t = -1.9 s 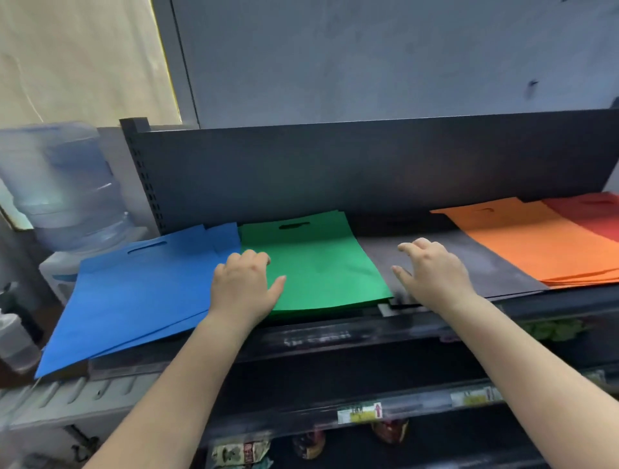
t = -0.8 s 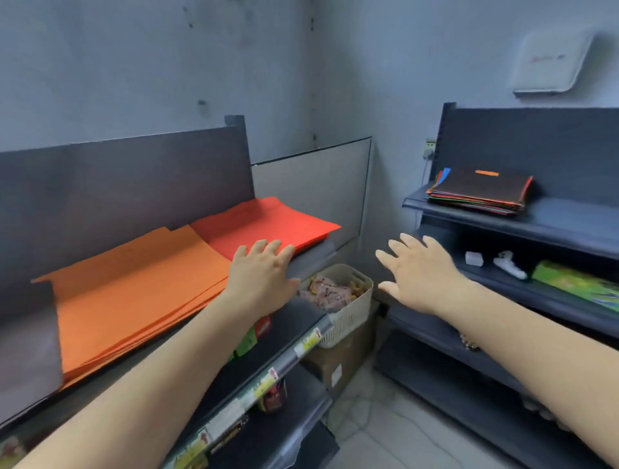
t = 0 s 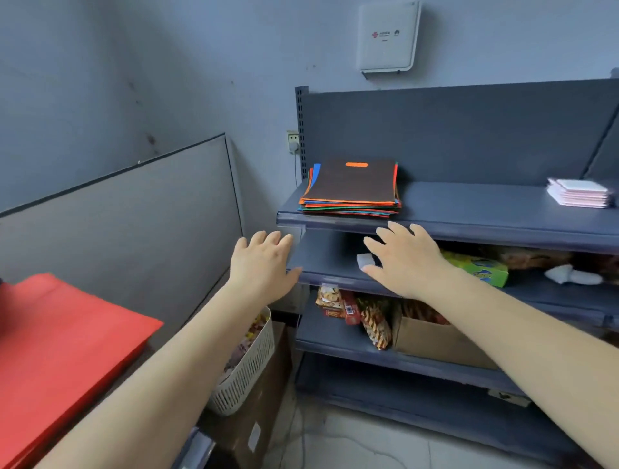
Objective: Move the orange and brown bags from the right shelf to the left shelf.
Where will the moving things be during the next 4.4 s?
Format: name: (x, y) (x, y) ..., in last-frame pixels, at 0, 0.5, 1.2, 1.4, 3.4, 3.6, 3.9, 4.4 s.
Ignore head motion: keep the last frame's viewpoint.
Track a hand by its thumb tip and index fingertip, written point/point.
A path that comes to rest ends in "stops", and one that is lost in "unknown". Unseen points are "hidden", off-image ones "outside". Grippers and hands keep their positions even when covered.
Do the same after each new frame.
brown non-woven bag: (352, 181) (352, 181) (356, 181) (358, 182) hidden hidden hidden outside
left hand: (303, 261)/(291, 231) (336, 212)/(324, 196) (336, 194)/(331, 196) (339, 193)/(334, 196) unknown
right hand: (359, 260)/(363, 231) (385, 212)/(387, 195) (382, 195)/(396, 203) (389, 196)/(400, 202) unknown

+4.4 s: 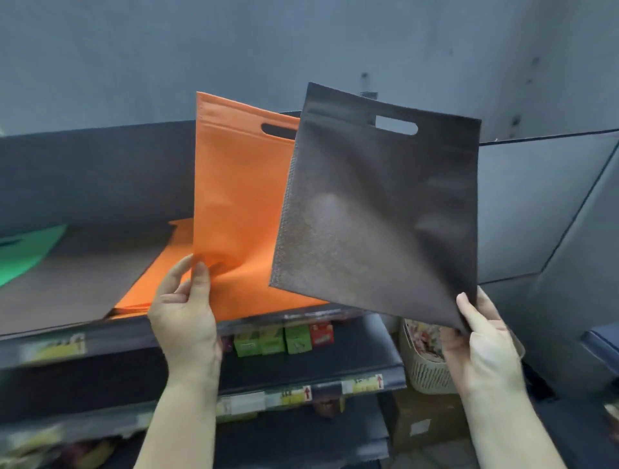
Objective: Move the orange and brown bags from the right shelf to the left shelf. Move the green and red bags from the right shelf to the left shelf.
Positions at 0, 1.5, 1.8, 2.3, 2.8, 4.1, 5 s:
brown non-woven bag: (382, 208) (162, 194) (117, 215) (115, 275) (94, 278) stops
orange non-woven bag: (247, 208) (190, 270) stops
left hand: (201, 258)/(204, 254) (25, 227)/(43, 228) outside (15, 285)/(4, 280) (162, 239)/(165, 216) outside outside
right hand: (458, 291)/(466, 278) (207, 248)/(201, 231) (134, 252)/(125, 244) (115, 279)/(153, 267) (208, 250)/(241, 213) outside outside

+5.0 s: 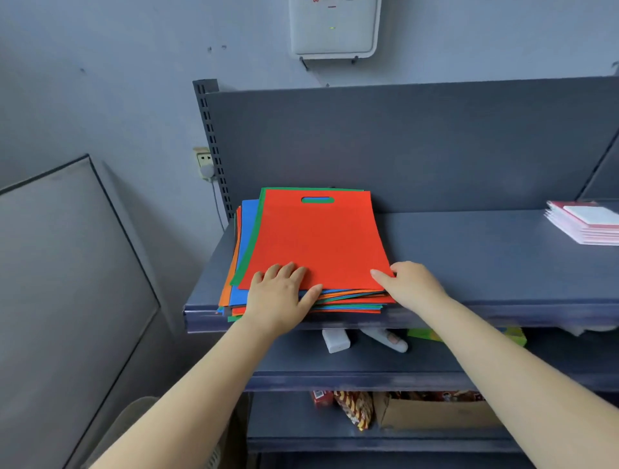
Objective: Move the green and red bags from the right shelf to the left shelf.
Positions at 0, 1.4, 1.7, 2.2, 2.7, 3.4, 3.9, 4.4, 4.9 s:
red non-woven bag: (317, 240) (356, 249) (363, 289) outside hidden hidden hidden hidden hidden
green non-woven bag: (251, 240) (245, 239) (208, 310) hidden hidden hidden hidden hidden hidden
left hand: (323, 284)/(305, 263) (195, 285)/(195, 284) (162, 408)/(154, 420) unknown
right hand: (372, 268)/(388, 283) (443, 304)/(437, 283) (471, 358)/(468, 334) outside unknown

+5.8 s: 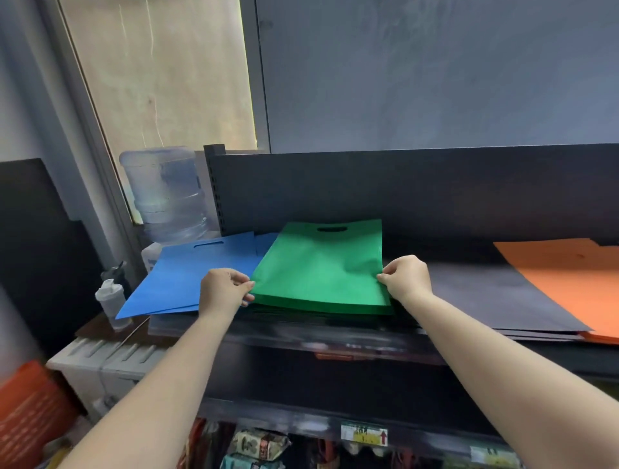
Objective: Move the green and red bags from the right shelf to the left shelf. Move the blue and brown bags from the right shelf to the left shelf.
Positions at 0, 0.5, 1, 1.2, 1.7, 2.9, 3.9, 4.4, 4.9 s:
green non-woven bag: (324, 263) (346, 267) stops
left hand: (250, 284)/(247, 284) (336, 248)/(321, 233) (556, 240)/(542, 221) outside outside unknown
right hand: (379, 272)/(381, 273) (417, 251)/(426, 238) outside outside outside unknown

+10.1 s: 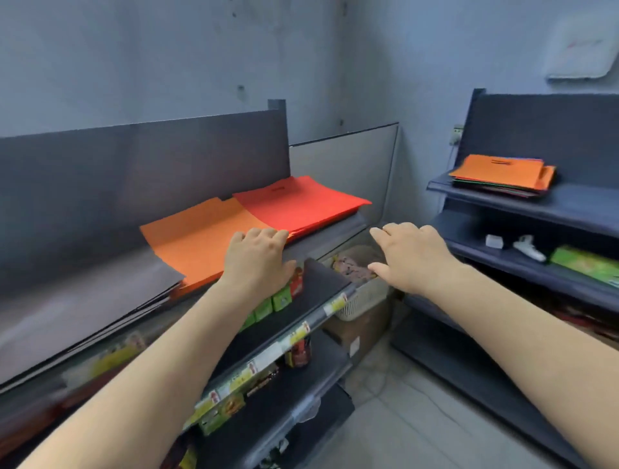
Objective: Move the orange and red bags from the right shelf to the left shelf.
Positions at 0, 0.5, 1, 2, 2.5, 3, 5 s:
orange non-woven bag: (498, 171) (498, 171) (498, 171) (498, 171) (511, 171) (532, 172) hidden
left hand: (297, 253)/(286, 228) (404, 209)/(396, 193) (449, 191)/(442, 180) (483, 178)/(472, 180) (487, 176)/(484, 179) (465, 178)/(452, 174) unknown
right hand: (362, 259)/(368, 222) (463, 214)/(473, 190) (497, 201)/(506, 185) (525, 182)/(536, 188) (544, 187)/(551, 194) (579, 187)/(575, 183) unknown

